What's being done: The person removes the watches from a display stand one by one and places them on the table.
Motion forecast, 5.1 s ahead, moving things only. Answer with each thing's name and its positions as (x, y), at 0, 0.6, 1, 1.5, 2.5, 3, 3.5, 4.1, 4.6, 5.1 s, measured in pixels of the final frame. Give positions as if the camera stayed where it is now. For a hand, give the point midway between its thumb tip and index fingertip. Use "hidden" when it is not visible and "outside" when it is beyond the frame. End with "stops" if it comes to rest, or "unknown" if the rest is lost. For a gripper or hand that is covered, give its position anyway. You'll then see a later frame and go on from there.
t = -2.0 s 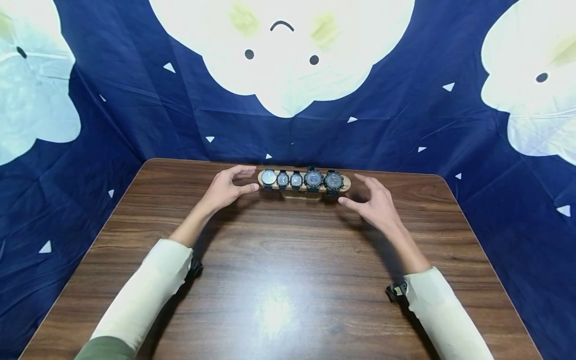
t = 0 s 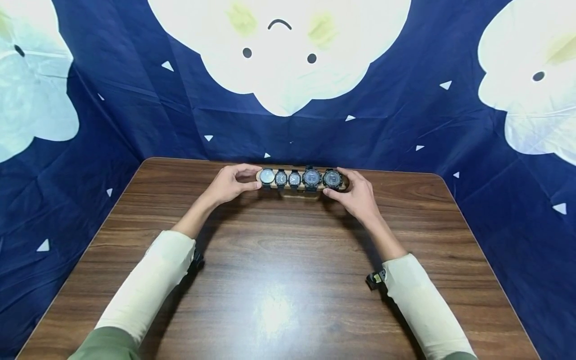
large black digital watch with greenish face: (332, 179) (337, 178) (341, 178) (347, 178) (364, 179) (375, 181) (381, 181) (388, 182) (375, 191) (359, 202)
right hand: (324, 179) (328, 177) (333, 177) (340, 177) (357, 178) (367, 180) (373, 180) (380, 181) (368, 191) (354, 203)

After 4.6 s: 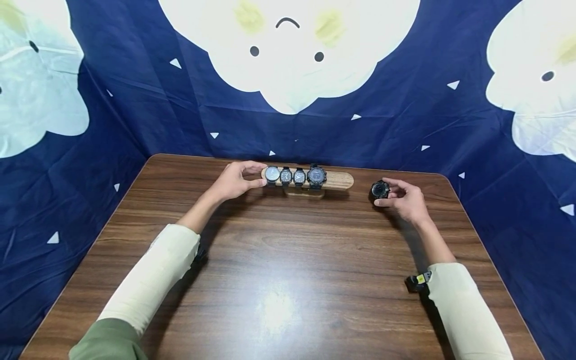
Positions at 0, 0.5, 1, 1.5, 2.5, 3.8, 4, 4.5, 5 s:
large black digital watch with greenish face: (380, 190) (363, 201) (360, 209) (344, 218) (318, 223) stops
right hand: (373, 190) (358, 202) (355, 211) (340, 220) (312, 226) (318, 181) (316, 178) (313, 176) (309, 178)

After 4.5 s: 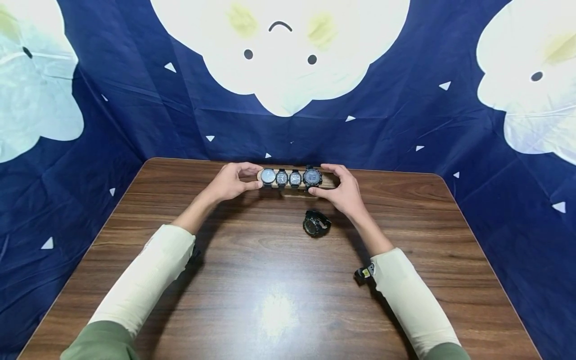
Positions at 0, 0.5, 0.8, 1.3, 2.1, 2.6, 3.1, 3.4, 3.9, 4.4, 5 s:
large black digital watch with bluish face: (312, 177) (312, 177) (312, 177) (313, 177) (318, 178) (327, 177) (338, 178) (341, 178) (347, 179) (353, 182) (356, 188)
right hand: (308, 177) (305, 179) (304, 178) (302, 179) (309, 179) (319, 179) (328, 179) (332, 179) (339, 180) (345, 182) (348, 189)

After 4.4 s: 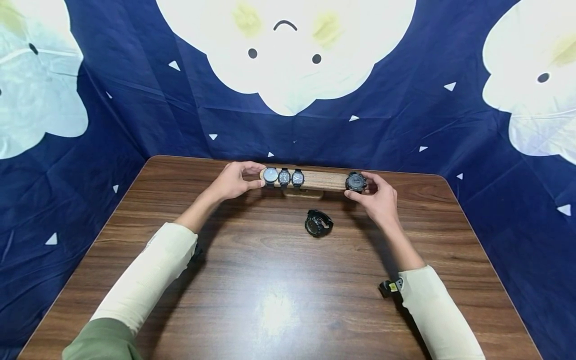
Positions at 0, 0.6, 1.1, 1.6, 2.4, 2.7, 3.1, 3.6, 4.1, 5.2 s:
large black digital watch with bluish face: (356, 182) (358, 188) (356, 189) (350, 190) (334, 191) (326, 194) (317, 196) (308, 199) (296, 203) (277, 217)
right hand: (348, 182) (350, 189) (348, 190) (343, 192) (327, 193) (319, 196) (311, 199) (302, 202) (289, 207) (269, 219)

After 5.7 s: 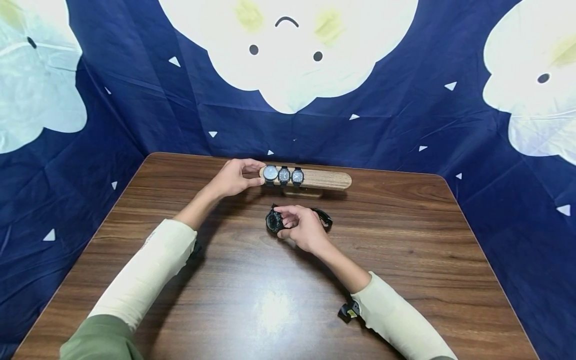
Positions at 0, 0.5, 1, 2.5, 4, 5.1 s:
right hand: (268, 223) (268, 227) (269, 223) (319, 188) (336, 179) (335, 182)

